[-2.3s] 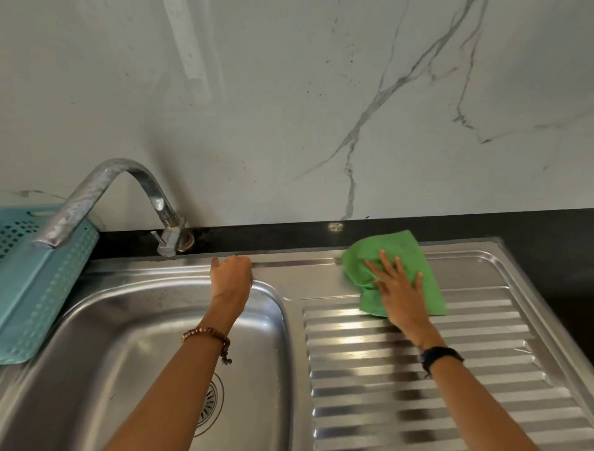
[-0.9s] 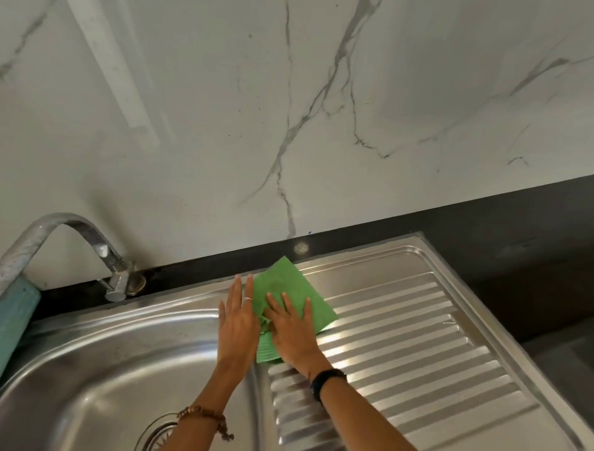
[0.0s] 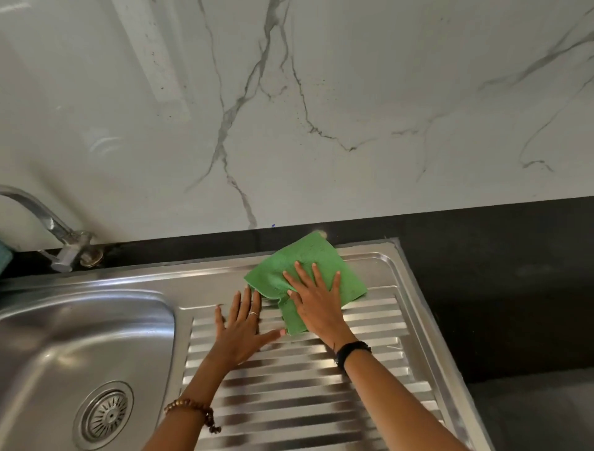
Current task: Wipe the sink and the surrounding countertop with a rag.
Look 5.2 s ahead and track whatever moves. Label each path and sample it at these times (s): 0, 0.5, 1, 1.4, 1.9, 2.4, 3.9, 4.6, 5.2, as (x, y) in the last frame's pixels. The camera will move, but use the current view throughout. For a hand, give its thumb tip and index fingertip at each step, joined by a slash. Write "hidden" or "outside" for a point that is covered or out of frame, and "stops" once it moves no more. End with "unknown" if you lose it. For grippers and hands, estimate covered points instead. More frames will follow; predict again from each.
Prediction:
green cleaning rag: (307, 279) (382, 293) (375, 280) (392, 329) (314, 320) (209, 325) (403, 364) (271, 359) (207, 379)
left hand: (284, 328)/(248, 286) (341, 346)/(317, 294) (342, 346)/(323, 295) (321, 350)/(299, 298) (225, 406)/(176, 358) (210, 415)/(146, 376) (352, 449)/(327, 386) outside/(169, 412) outside/(152, 420)
right hand: (290, 289)/(286, 268) (368, 301)/(375, 280) (354, 278)/(368, 253) (372, 326)/(382, 297) (288, 310)/(301, 285) (176, 337)/(176, 310) (382, 362)/(386, 329) (235, 358)/(245, 333) (174, 402)/(176, 364)

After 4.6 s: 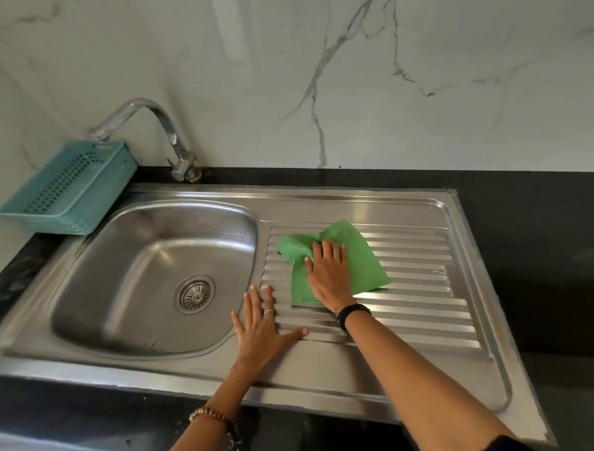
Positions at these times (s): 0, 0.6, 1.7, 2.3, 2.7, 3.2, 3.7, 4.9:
green cleaning rag: (334, 263) (284, 268) (448, 293) (293, 270) (288, 288) (442, 300) (457, 320) (276, 306)
left hand: (308, 326)/(258, 281) (300, 324)/(251, 278) (370, 340)/(351, 296) (284, 338)/(237, 301) (289, 338)/(239, 300) (383, 365)/(338, 308) (368, 369)/(327, 311) (288, 366)/(237, 310)
right hand: (307, 256)/(314, 242) (262, 277)/(262, 254) (423, 284)/(432, 266) (264, 273)/(267, 251) (265, 297)/(262, 274) (420, 298)/(422, 271) (432, 314)/(437, 287) (249, 327)/(247, 297)

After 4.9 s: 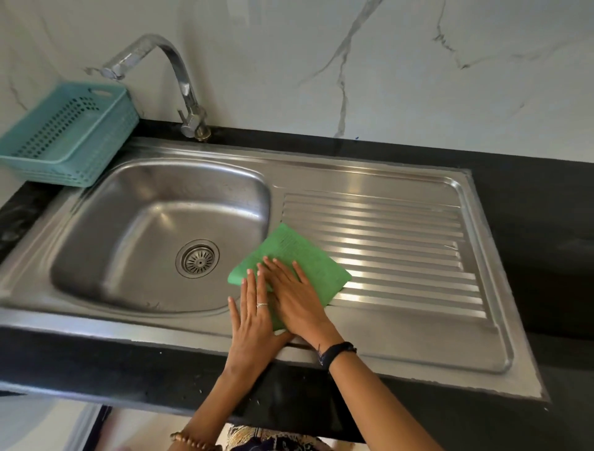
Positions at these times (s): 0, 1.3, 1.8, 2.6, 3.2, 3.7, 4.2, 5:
green cleaning rag: (291, 271) (321, 276) (335, 292) (457, 361) (273, 320) (282, 338) (245, 329) (98, 327)
left hand: (304, 327)/(256, 271) (290, 327)/(241, 282) (328, 350)/(274, 289) (305, 345)/(278, 295) (228, 341)/(195, 286) (187, 341)/(179, 302) (137, 323)/(156, 303) (37, 277)/(48, 248)
right hand: (264, 289)/(261, 260) (297, 289)/(297, 258) (315, 309)/(310, 278) (433, 377)/(416, 341) (239, 343)/(226, 311) (261, 360)/(244, 328) (221, 348)/(205, 322) (87, 325)/(77, 300)

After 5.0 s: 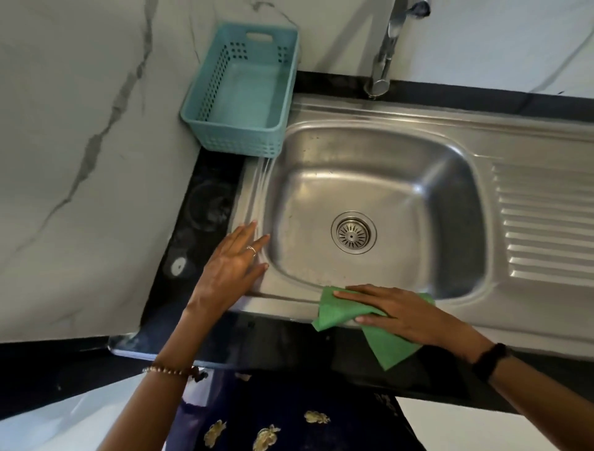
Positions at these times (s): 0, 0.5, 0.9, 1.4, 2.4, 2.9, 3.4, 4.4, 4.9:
green cleaning rag: (376, 321) (275, 276) (275, 180) (275, 231) (311, 150) (394, 152) (350, 139) (348, 128) (438, 156)
left hand: (265, 263)/(266, 230) (264, 247)/(260, 214) (276, 207)/(262, 174) (283, 204)/(275, 177) (291, 204)/(274, 180) (337, 163)/(338, 125) (320, 157)/(326, 117) (315, 170)/(309, 126) (318, 197)/(320, 157)
right hand: (354, 317)/(333, 290) (248, 256)/(259, 230) (253, 198)/(249, 190) (265, 216)/(250, 221) (294, 146)/(308, 136) (385, 151)/(384, 157) (342, 138)/(334, 137) (360, 149)/(335, 125) (441, 182)/(426, 151)

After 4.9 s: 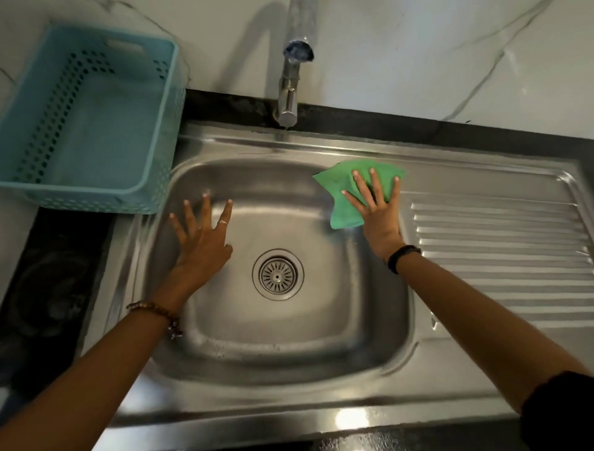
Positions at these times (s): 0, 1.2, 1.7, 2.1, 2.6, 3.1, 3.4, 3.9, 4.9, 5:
green cleaning rag: (358, 190) (353, 336) (360, 337) (282, 359) (164, 294) (222, 193) (243, 252) (246, 306) (310, 332) (297, 322)
left hand: (228, 245)/(225, 198) (239, 405)/(258, 346) (202, 416)/(223, 325) (192, 380)/(161, 283) (168, 319)/(150, 256) (176, 263)/(157, 229) (204, 244)/(237, 246) (201, 272)/(189, 254) (263, 306)/(282, 301) (245, 290)/(273, 282)
right hand: (364, 216)/(346, 184) (361, 340)/(379, 337) (360, 334)/(369, 332) (286, 358)/(298, 359) (147, 297)/(149, 279) (240, 200)/(215, 191) (273, 246)/(235, 230) (366, 265)/(291, 259) (363, 271)/(350, 278) (345, 277)/(328, 294)

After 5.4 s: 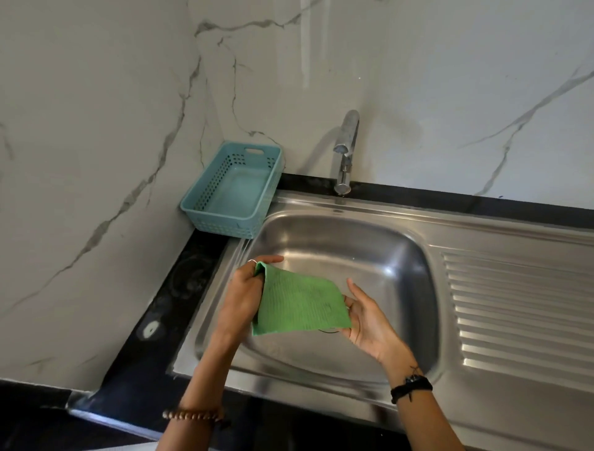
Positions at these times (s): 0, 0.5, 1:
green cleaning rag: (297, 300) (284, 277) (253, 194)
left hand: (260, 278)/(285, 262) (244, 270)/(267, 259) (224, 211)/(237, 188)
right hand: (339, 286)/(322, 294) (327, 249)/(324, 251) (269, 195)/(287, 161)

